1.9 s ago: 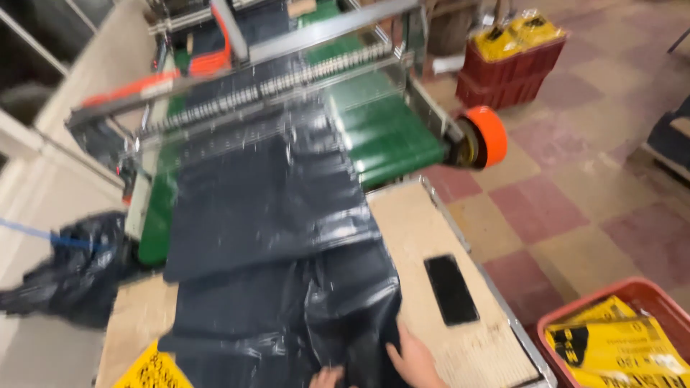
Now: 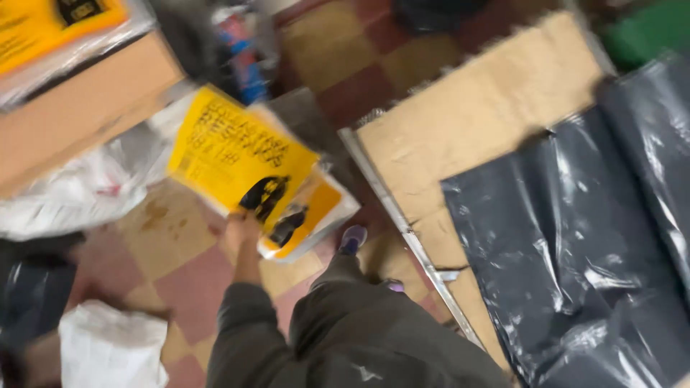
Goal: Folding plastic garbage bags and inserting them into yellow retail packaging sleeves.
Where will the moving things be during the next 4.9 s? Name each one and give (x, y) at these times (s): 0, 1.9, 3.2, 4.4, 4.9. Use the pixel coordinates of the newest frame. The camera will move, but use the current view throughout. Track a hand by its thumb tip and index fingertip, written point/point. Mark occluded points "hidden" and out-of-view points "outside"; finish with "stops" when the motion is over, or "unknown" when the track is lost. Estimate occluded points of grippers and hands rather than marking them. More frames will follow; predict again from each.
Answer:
stack of black garbage bags: (571, 280) (518, 326) (498, 243) (518, 214) (536, 214)
left hand: (250, 211)/(241, 214) outside/(640, 384) unknown
right hand: (583, 366)/(587, 363) outside outside outside outside

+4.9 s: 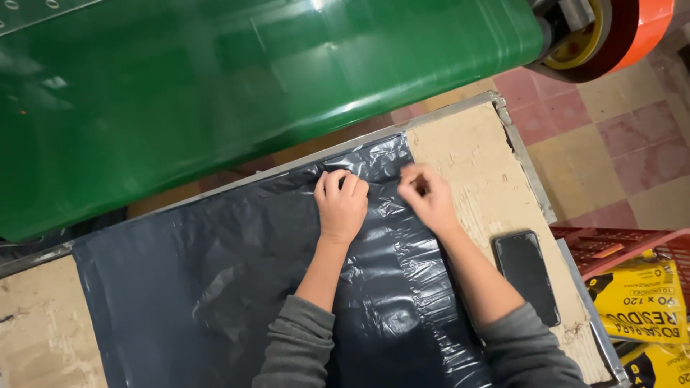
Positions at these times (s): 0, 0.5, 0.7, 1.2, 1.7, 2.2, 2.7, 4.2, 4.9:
left hand: (363, 192)/(364, 186) (356, 204)/(357, 196) (350, 208)/(353, 201) (341, 214)/(347, 204) (343, 221)/(351, 203) (354, 221)/(359, 210) (357, 225)/(361, 218) (353, 218)/(358, 207) (360, 222)/(364, 218)
right hand: (396, 191)/(402, 181) (398, 193)/(390, 178) (393, 176)/(394, 175) (391, 213)/(391, 206) (398, 200)/(402, 198) (400, 218)/(405, 217) (391, 195)/(395, 173) (386, 230)/(400, 225) (398, 189)/(402, 162)

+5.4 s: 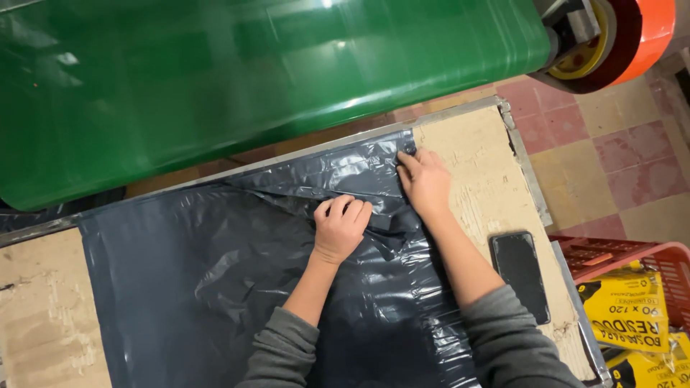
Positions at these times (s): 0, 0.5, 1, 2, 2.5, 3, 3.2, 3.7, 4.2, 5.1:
stack of black garbage bags: (278, 274) (273, 277) (270, 272) (270, 272) (272, 270) (264, 303) (272, 298) outside (278, 387) (254, 379)
left hand: (362, 211)/(368, 202) (355, 207)/(359, 203) (359, 206)/(359, 207) (360, 209)/(363, 201) (354, 206)/(362, 186) (313, 244)/(293, 228) (240, 266)/(234, 255) (50, 346)/(128, 322) (99, 342)/(84, 334) (249, 384)/(216, 350)
right hand: (400, 168)/(400, 157) (396, 196)/(404, 187) (398, 194)/(401, 185) (397, 170)/(397, 162) (399, 171)/(407, 135) (374, 192)/(407, 159) (371, 169)/(381, 164) (427, 304)/(421, 294) (389, 249)/(388, 240) (294, 382)/(305, 338)

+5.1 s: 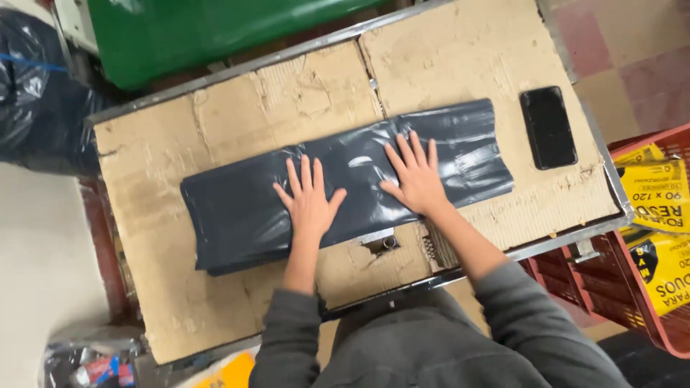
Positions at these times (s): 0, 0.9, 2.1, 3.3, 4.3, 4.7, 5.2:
stack of black garbage bags: (347, 185) (359, 180) (425, 178) (369, 191) (278, 332) (321, 217) (428, 203)
yellow printed packaging sleeve: (224, 375) (224, 375) (224, 375) (224, 375) outside (187, 311) (211, 204)
left hand: (341, 194)/(313, 162) (256, 191)/(225, 175) (343, 183)/(338, 197) (255, 361)/(248, 360) outside (262, 285)/(261, 281) (293, 219)/(278, 223)
right hand: (382, 185)/(390, 145) (442, 137)/(470, 103) (432, 234)/(417, 231) (412, 168)/(404, 150) (281, 299)/(274, 290) (346, 222)/(343, 199) (487, 193)/(482, 190)

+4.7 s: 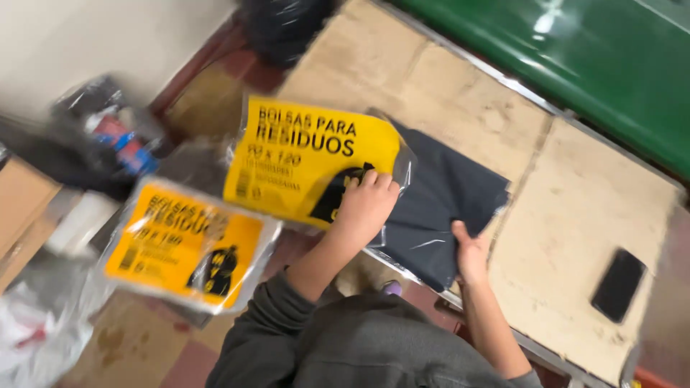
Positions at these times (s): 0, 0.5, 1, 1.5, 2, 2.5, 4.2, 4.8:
stack of black garbage bags: (437, 205) (486, 275) (442, 280) (433, 234) (404, 199) (397, 207) (424, 157) (577, 294)
yellow printed packaging sleeve: (315, 162) (373, 125) (374, 129) (381, 105) (410, 88) (403, 88) (419, 157) (565, 286)
left hand: (385, 198)/(386, 195) (403, 189)/(395, 181) (372, 196)/(366, 193) (350, 180)/(346, 177) (349, 136)/(342, 134) (351, 149)/(352, 139) (368, 160)/(362, 146) (472, 289)/(495, 260)
right hand: (457, 222)/(462, 210) (542, 306)/(532, 303) (503, 285)/(494, 280) (474, 269)/(462, 267) (381, 227)/(381, 218) (451, 154)/(451, 154) (448, 188)/(463, 193) (586, 384)/(608, 369)

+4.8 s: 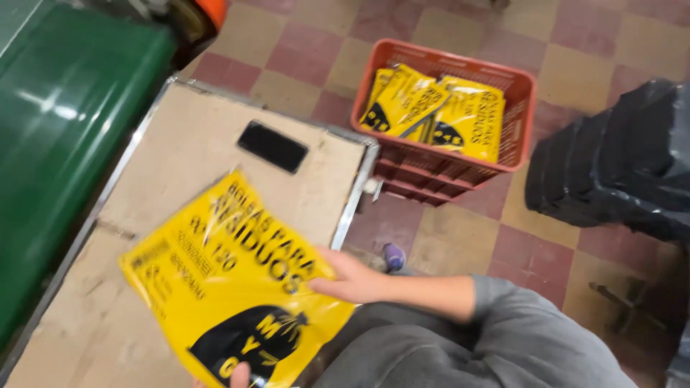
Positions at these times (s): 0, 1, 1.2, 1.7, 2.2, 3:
yellow printed packaging sleeve: (237, 286) (489, 86) stops
yellow pack of garbage bags: (404, 100) (416, 73) (411, 85) (422, 62) (459, 35) (496, 8)
left hand: (257, 382)/(226, 357) (409, 92)/(398, 83) (391, 93)/(380, 82) (404, 75)/(396, 76) (459, 44)/(453, 39) (536, 89)/(536, 91)
right hand: (313, 286)/(299, 257) (529, 206)/(533, 202) (528, 232)/(529, 229) (479, 122)/(476, 126) (469, 96)/(453, 115) (559, 74)/(530, 95)

